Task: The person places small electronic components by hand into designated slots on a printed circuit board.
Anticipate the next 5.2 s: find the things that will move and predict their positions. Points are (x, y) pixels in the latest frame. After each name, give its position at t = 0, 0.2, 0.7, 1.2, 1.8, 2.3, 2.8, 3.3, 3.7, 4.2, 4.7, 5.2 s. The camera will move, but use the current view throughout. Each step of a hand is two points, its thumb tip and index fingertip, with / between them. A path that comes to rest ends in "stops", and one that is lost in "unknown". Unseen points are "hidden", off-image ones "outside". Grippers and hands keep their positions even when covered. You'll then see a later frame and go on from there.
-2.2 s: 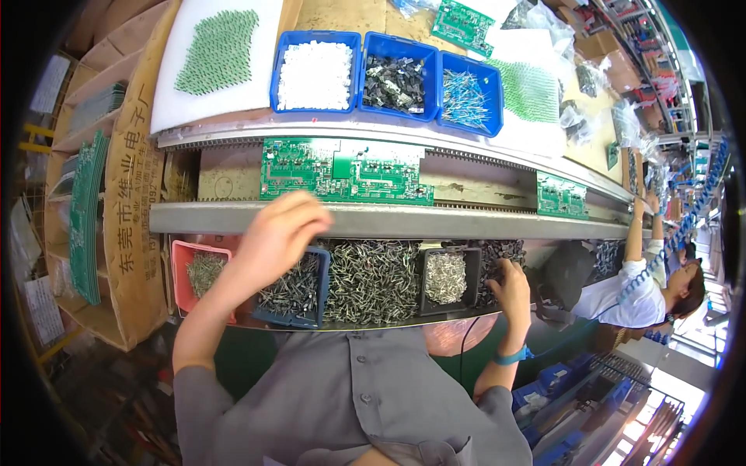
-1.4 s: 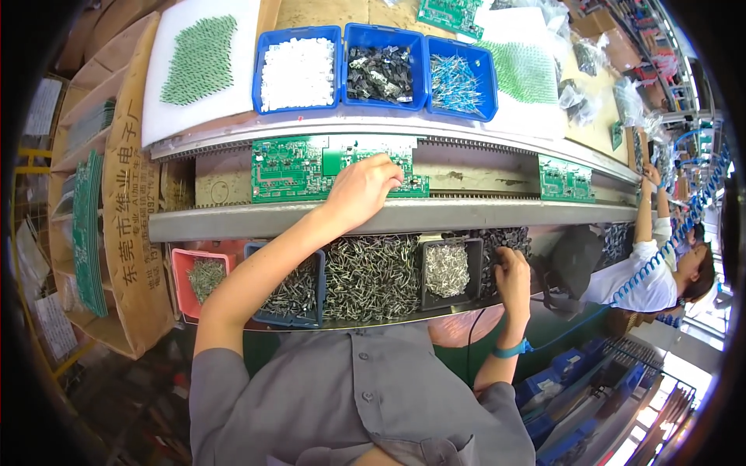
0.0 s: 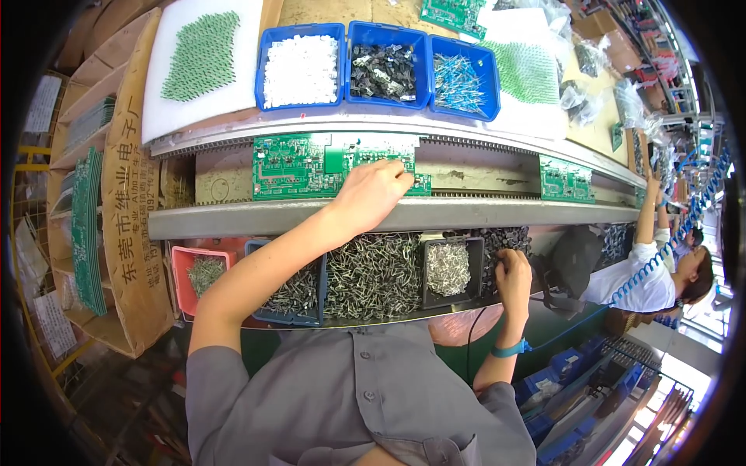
left hand: (401, 188)/(398, 184) (397, 191)/(397, 184) (205, 281)/(200, 274) (215, 293)/(211, 282) (208, 291)/(205, 285) (207, 291)/(203, 285) (198, 289)/(196, 286) (197, 290)/(195, 282) (232, 242)/(231, 235) (306, 187)/(308, 183) (304, 188)/(304, 185) (310, 191)/(309, 183)
right hand: (502, 264)/(500, 254) (511, 257)/(508, 246) (426, 201)/(421, 192) (344, 174)/(338, 168) (342, 177)/(335, 173) (341, 177)/(334, 174) (340, 181)/(332, 178) (338, 179)/(331, 178) (337, 187)/(330, 184) (374, 214)/(362, 195) unknown

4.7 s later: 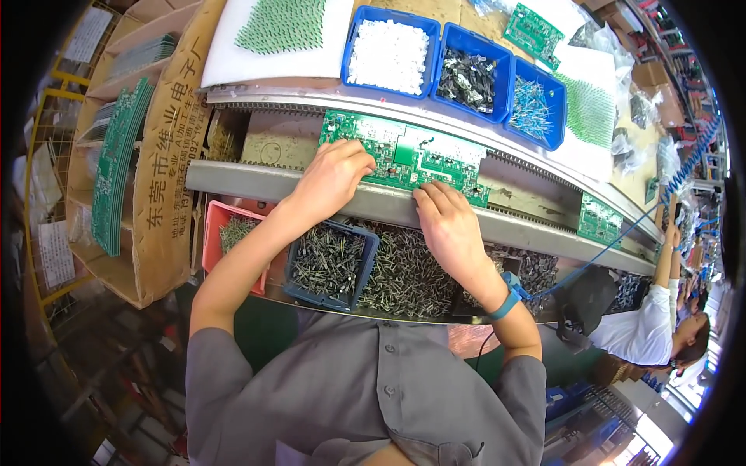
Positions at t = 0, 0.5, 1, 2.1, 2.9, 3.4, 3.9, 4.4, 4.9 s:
green printed circuit board: (403, 156) (403, 156) (403, 156) (403, 155) (494, 181) (542, 197) (593, 216) (610, 227) (613, 228)
green printed circuit board: (115, 165) (115, 165) (115, 165) (115, 165) (130, 149) (108, 124) (381, 153) (394, 156) (394, 159)
green printed circuit board: (600, 220) (600, 220) (600, 220) (600, 220) (600, 220) (606, 223) (629, 236) (640, 241) (641, 243)
left hand: (366, 171)/(367, 168) (371, 175)/(372, 168) (370, 174)/(371, 167) (336, 151)/(335, 143) (127, 165)/(110, 149) (104, 160)/(81, 138) (380, 188)/(402, 134) (391, 186)/(411, 146) (392, 187)/(406, 153)

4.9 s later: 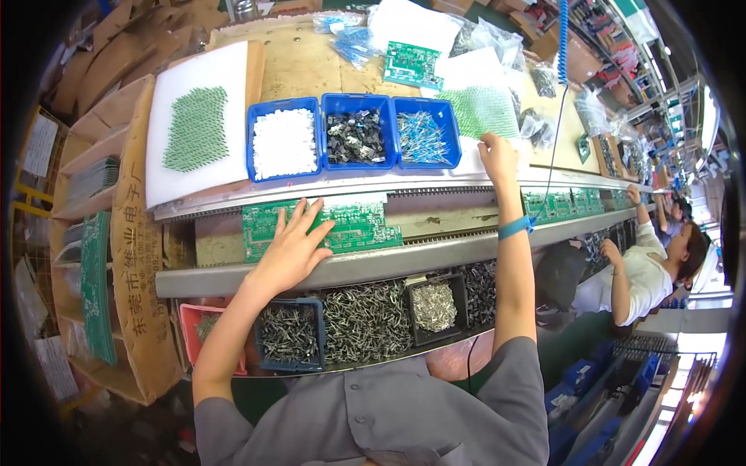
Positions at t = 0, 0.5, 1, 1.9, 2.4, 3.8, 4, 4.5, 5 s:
left hand: (325, 253)/(327, 220) (205, 197)/(205, 192) (185, 174)/(183, 167) (174, 173)/(173, 168) (307, 226)/(305, 224) (316, 233)/(314, 228) (319, 234)/(316, 231) (323, 236)/(319, 233) (320, 217)/(315, 211)
right hand: (480, 145)/(480, 140) (480, 139)/(480, 140) (482, 151)/(484, 149) (412, 226)/(412, 223) (407, 226)/(410, 225) (296, 145)/(296, 145) (301, 145)/(300, 145) (304, 138)/(292, 134) (360, 201)/(351, 194)

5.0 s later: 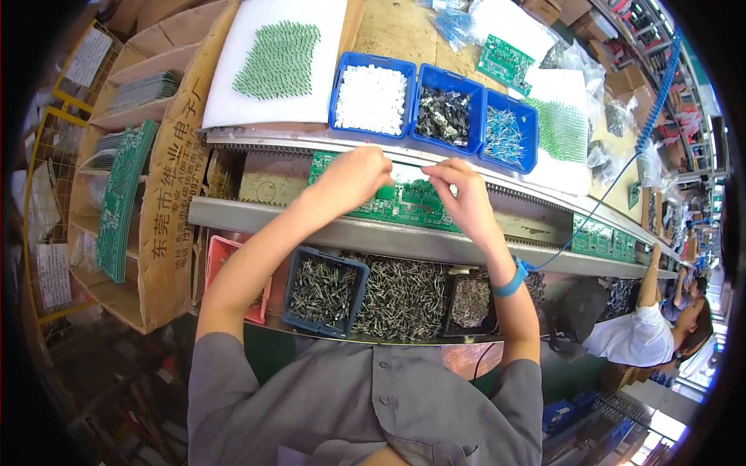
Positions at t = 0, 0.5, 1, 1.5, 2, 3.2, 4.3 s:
left hand: (386, 183)/(382, 176) (371, 104)/(366, 101) (372, 95)/(369, 88) (317, 151)/(319, 145) (308, 165)/(309, 158) (319, 167)/(320, 161) (431, 124)/(429, 124)
right hand: (433, 179)/(426, 170) (434, 189)/(427, 182) (418, 181)/(415, 174) (411, 179)/(406, 175) (410, 179)/(405, 177) (454, 119)/(447, 113) (452, 127)/(449, 122)

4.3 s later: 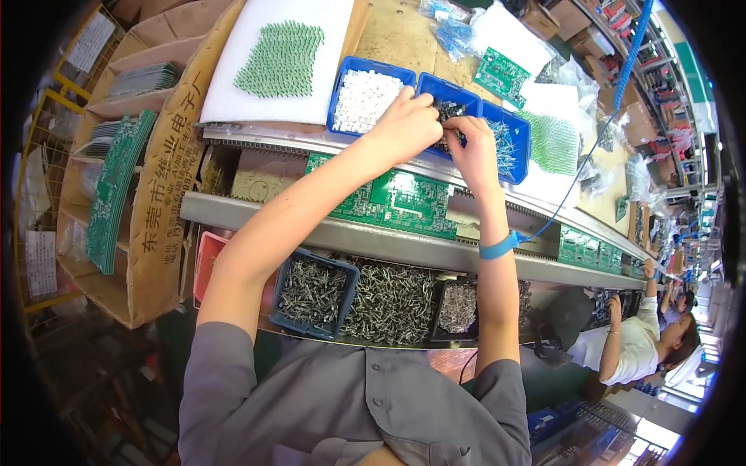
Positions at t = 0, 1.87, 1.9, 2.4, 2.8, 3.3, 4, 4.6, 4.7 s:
left hand: (426, 131)/(424, 131) (434, 127)/(431, 122) (431, 129)/(428, 123) (313, 148)/(316, 143) (310, 159)/(313, 154) (312, 161)/(312, 157) stops
right hand: (446, 135)/(444, 130) (406, 185)/(403, 179) (406, 184)/(403, 178) (403, 184)/(399, 181) (405, 184)/(400, 181) (404, 184)/(400, 180) (403, 183)/(400, 181) (490, 138)/(492, 135) (491, 143)/(498, 138)

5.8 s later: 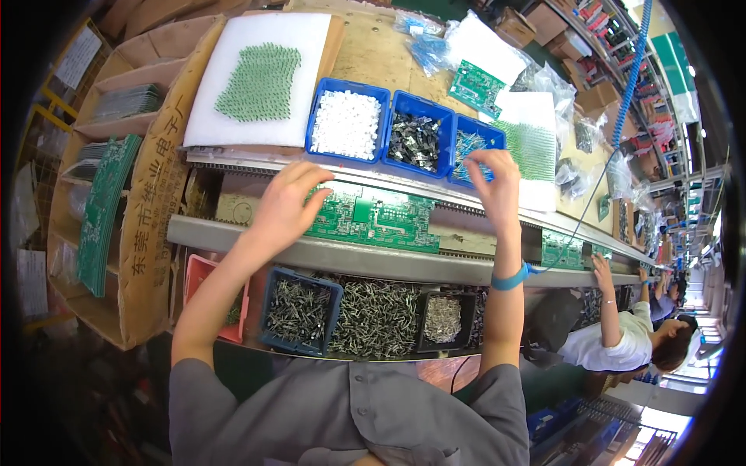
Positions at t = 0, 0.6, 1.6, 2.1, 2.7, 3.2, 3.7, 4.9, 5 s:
left hand: (325, 192)/(327, 177) (369, 228)/(375, 217) (302, 170)/(305, 162) (306, 177)/(307, 170) (305, 177)/(305, 172) (307, 179)/(306, 175) (305, 179)/(307, 176) (370, 340)/(367, 338) (371, 339)/(369, 336)
right hand: (466, 163)/(468, 161) (390, 229)/(386, 222) (415, 203)/(412, 190) (419, 199)/(415, 192) (419, 201)/(417, 192) (415, 197)/(414, 189) (396, 193)/(393, 188) (394, 196)/(390, 193) (393, 199)/(389, 195)

